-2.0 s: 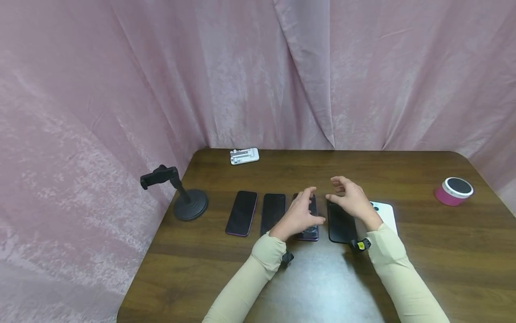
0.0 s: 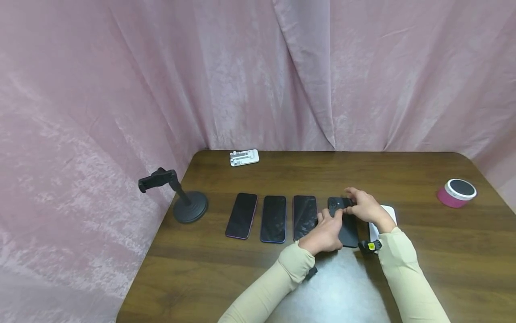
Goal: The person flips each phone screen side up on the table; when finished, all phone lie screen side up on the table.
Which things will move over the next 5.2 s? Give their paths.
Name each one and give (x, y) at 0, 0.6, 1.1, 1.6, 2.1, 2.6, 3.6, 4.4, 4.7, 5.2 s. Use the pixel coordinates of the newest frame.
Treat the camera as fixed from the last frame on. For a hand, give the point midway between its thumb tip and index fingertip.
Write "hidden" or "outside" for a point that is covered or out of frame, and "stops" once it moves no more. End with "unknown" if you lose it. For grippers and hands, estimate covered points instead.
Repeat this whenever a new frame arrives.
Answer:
left hand: (338, 228) (337, 229) (336, 228) (340, 227) (347, 221) (343, 219) (342, 225) (333, 225) stops
right hand: (341, 201) (342, 201) (344, 199) (348, 196) (343, 196) (338, 194) (333, 201) (338, 205) (342, 211) (346, 210)

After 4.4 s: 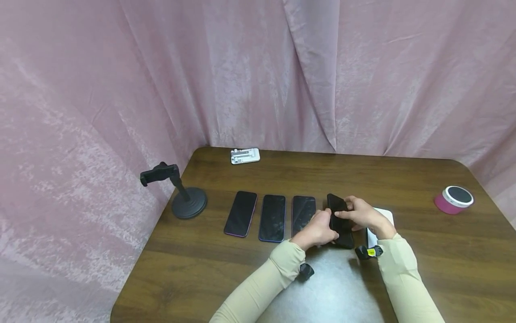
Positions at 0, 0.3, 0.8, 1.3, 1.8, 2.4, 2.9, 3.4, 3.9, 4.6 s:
left hand: (332, 227) (329, 227) (329, 227) (332, 222) (336, 227) (337, 229) (333, 221) (332, 213) (345, 205) (366, 214)
right hand: (338, 207) (341, 213) (345, 212) (345, 211) (344, 211) (344, 211) (344, 207) (357, 195) (367, 194) (384, 197)

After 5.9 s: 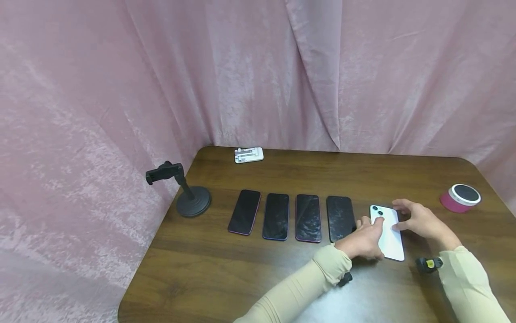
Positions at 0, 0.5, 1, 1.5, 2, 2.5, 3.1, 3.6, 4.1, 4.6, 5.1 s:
white-backed smartphone: (387, 232) (387, 233) (387, 232) (386, 232) (387, 231) (388, 227) (387, 223) (381, 217) stops
left hand: (379, 238) (378, 240) (377, 241) (378, 239) (379, 241) (382, 240) (394, 231) (389, 225) (383, 220) stops
right hand: (388, 215) (387, 218) (386, 218) (383, 217) (385, 214) (388, 209) (387, 206) (380, 203) (376, 201) (376, 205) (374, 206)

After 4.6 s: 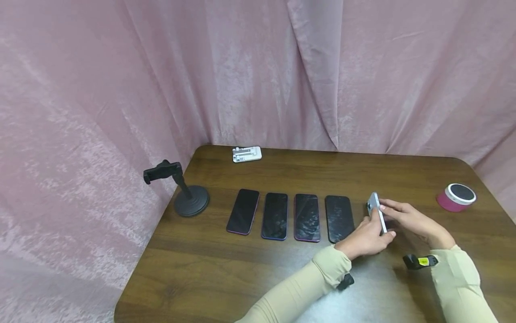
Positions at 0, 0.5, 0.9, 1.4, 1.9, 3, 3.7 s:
left hand: (380, 218) (378, 219) (373, 220) (366, 222) (374, 225) (379, 231) (359, 214)
right hand: (374, 205) (372, 205) (373, 209) (376, 214) (380, 217) (379, 209) (365, 186)

